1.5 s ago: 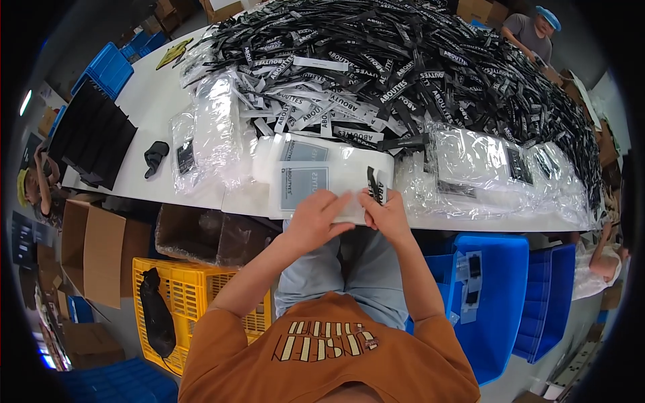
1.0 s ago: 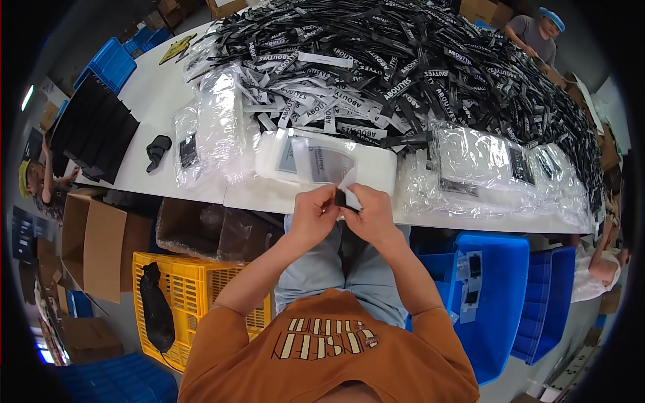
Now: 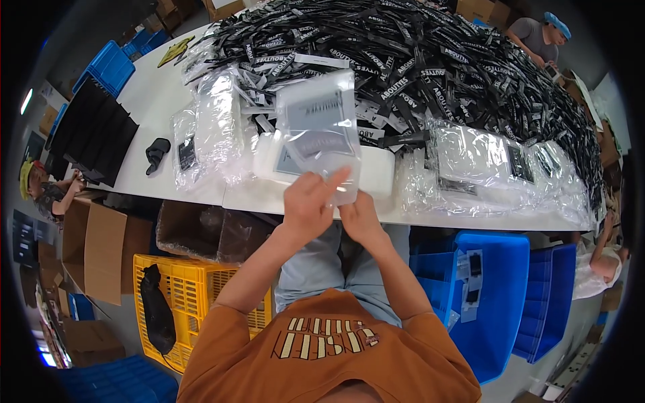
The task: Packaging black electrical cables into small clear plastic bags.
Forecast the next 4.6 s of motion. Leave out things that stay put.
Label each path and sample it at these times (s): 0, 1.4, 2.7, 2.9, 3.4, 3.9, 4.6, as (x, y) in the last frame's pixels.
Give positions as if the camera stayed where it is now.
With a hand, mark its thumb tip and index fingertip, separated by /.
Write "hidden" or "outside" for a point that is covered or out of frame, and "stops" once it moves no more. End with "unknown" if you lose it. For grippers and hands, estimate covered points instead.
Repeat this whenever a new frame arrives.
clear plastic bag with grey print: (321, 131) (297, 221) (489, 268) (476, 262) hidden hidden hidden
black ABOUTYES strip: hidden (294, 229) (487, 271) hidden hidden hidden hidden
black ABOUTYES strip: hidden hidden hidden hidden hidden (333, 108) (378, 194)
left hand: (322, 188)/(340, 165) (317, 197)/(318, 188) (284, 194)/(281, 191) (313, 192)/(314, 176) (322, 196)/(324, 177) (324, 194)/(326, 174) (324, 183)/(330, 172)
right hand: (334, 195)/(336, 193) (340, 208)/(335, 211) (512, 256)/(517, 254) (492, 206)/(498, 198) (377, 139)/(376, 136) (350, 106)/(349, 100) (359, 190)/(363, 198)

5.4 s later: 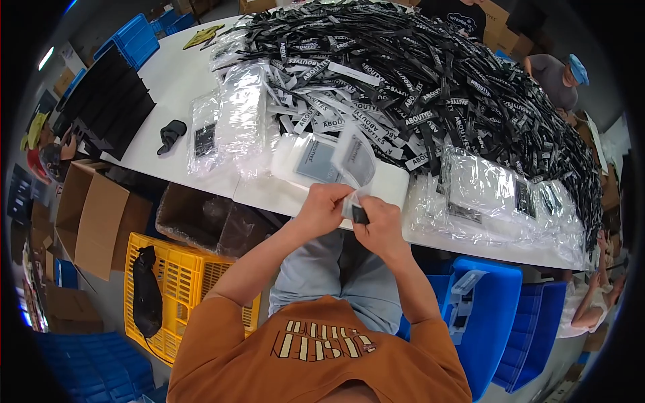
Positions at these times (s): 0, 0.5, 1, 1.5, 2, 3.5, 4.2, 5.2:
clear plastic bag with grey print: (354, 166) (339, 137) (330, 147) (325, 180) (306, 225) (492, 305) hidden hidden
black ABOUTYES strip: (358, 214) (378, 192) (345, 200) (319, 188) (304, 230) hidden hidden hidden
clear plastic bag with grey print: (328, 164) (328, 164) (328, 164) (328, 164) (328, 164) (328, 164) (328, 164) (347, 185)
black ABOUTYES strip: hidden hidden hidden hidden hidden hidden (410, 136) (391, 225)
left hand: (345, 201)/(355, 191) (337, 187)/(367, 170) (340, 197)/(354, 168) (351, 228)/(374, 197) (332, 200)/(329, 198) (311, 203)/(309, 193) (337, 201)/(346, 181) (339, 192)/(353, 181)
right hand: (354, 218)/(358, 207) (361, 195)/(370, 190) (337, 209)/(337, 201) (351, 210)/(351, 210) (351, 216)/(348, 216) (519, 276)/(530, 271) (430, 140)/(427, 141) (376, 219)/(380, 223)

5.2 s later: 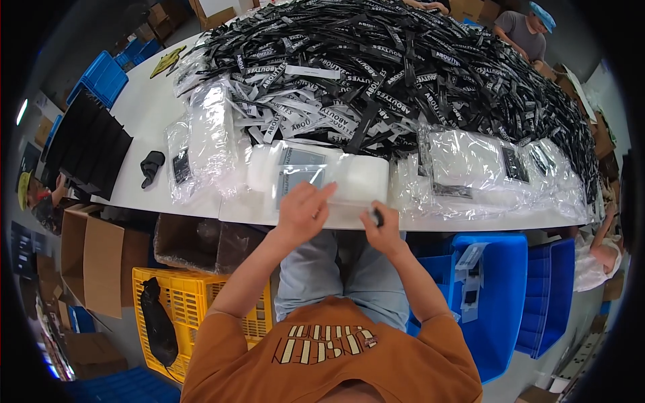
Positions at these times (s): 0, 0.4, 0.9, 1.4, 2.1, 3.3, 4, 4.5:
clear plastic bag with grey print: (321, 186) (320, 194) (308, 166) (290, 145) (298, 152) (297, 242) (339, 260) (478, 263)
black ABOUTYES strip: (377, 217) (357, 203) (314, 214) (351, 188) (329, 200) (300, 244) (338, 267) hidden
left hand: (316, 194)/(327, 181) (334, 212)/(338, 200) (308, 196)/(312, 194) (303, 189)/(320, 169) (320, 200)/(325, 169) (317, 207)/(314, 210) (315, 229)/(300, 225) (354, 164)/(338, 130)
right hand: (360, 213)/(366, 216) (341, 205)/(347, 204) (321, 221)/(321, 209) (331, 197)/(338, 190) (323, 199)/(322, 201) (325, 212)/(325, 213) (373, 236)/(376, 235) (412, 197)/(407, 175)

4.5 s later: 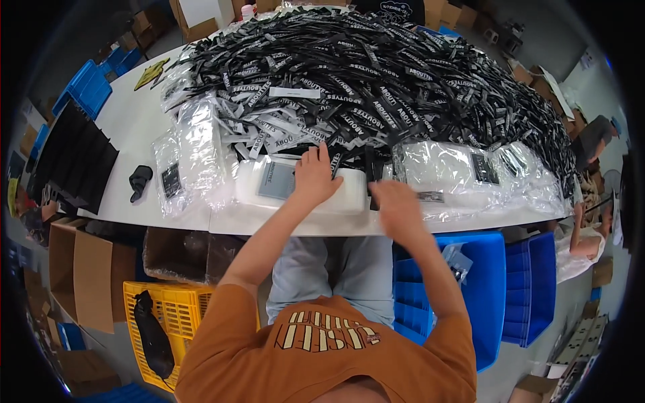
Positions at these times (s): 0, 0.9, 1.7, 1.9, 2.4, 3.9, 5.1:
black ABOUTYES strip: hidden hidden hidden hidden (335, 154) (343, 219) (344, 216)
left hand: (338, 176)/(323, 145) (331, 95)/(350, 70) (313, 224)/(316, 195) (316, 222)/(319, 193) (314, 218)/(318, 190) (298, 182)/(297, 179) (307, 204)/(312, 187)
right hand: (392, 205)/(387, 185) (400, 121)/(392, 111) (403, 123)/(402, 116) (345, 163)/(338, 156) (350, 149)/(354, 144) (329, 217)/(340, 220) (331, 217)/(338, 219)

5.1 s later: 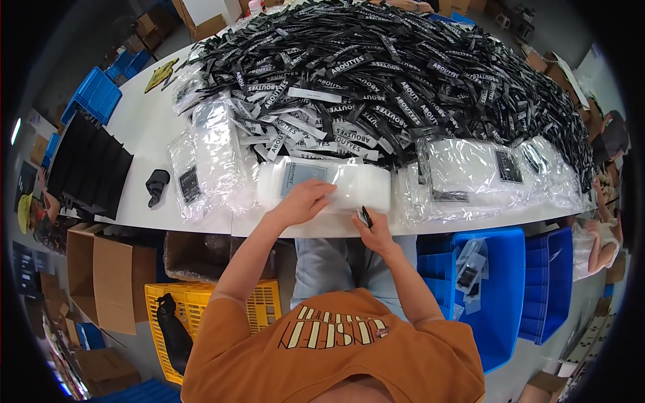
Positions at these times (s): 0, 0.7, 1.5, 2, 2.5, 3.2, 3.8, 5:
clear plastic bag with grey print: (322, 184) (324, 178) (349, 163) (312, 128) (312, 155) (303, 208) (311, 230) (475, 256)
black ABOUTYES strip: (366, 217) (378, 189) (325, 214) (339, 188) (316, 171) (292, 215) (314, 240) hidden
left hand: (328, 205)/(332, 188) (343, 217)/(350, 205) (326, 185)/(329, 177) (317, 171)/(332, 141) (330, 198)/(344, 165) (320, 185)/(315, 178) (316, 202)/(311, 203) (334, 214)/(333, 190)
right hand: (352, 217)/(359, 219) (356, 198)/(360, 204) (336, 216)/(339, 205) (333, 188)/(345, 177) (335, 192)/(337, 191) (342, 197)/(337, 199) (338, 216)/(343, 218) (388, 139)/(388, 124)

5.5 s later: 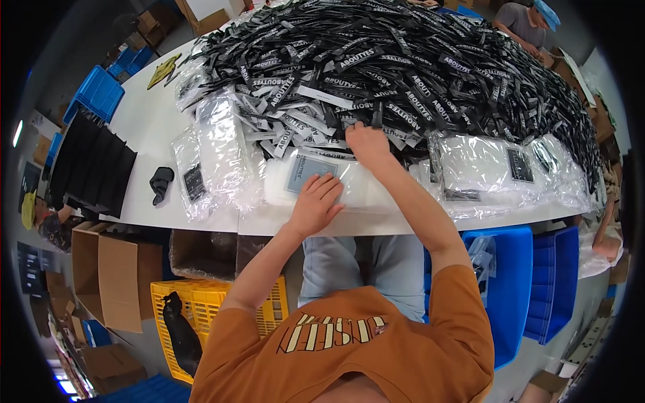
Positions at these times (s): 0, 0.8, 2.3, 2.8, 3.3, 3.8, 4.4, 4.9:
clear plastic bag with grey print: (331, 179) (331, 179) (315, 193) (299, 177) (254, 144) (283, 167) (312, 230) (290, 263)
black ABOUTYES strip: hidden (341, 172) (357, 215) (316, 222) (328, 193) hidden hidden (298, 257)
left hand: (339, 205)/(341, 185) (329, 193)/(332, 180) (338, 213)/(344, 203) (316, 195)/(318, 187) (288, 187)/(298, 156) (309, 208)/(305, 171) (310, 202)/(325, 170) (321, 215)/(315, 218)
right hand: (354, 141)/(356, 134) (359, 153)/(357, 143) (340, 221)/(342, 208) (326, 221)/(331, 211) (318, 204)/(326, 186) (312, 207)/(313, 201) (327, 213)/(323, 212) (325, 222)/(329, 223)

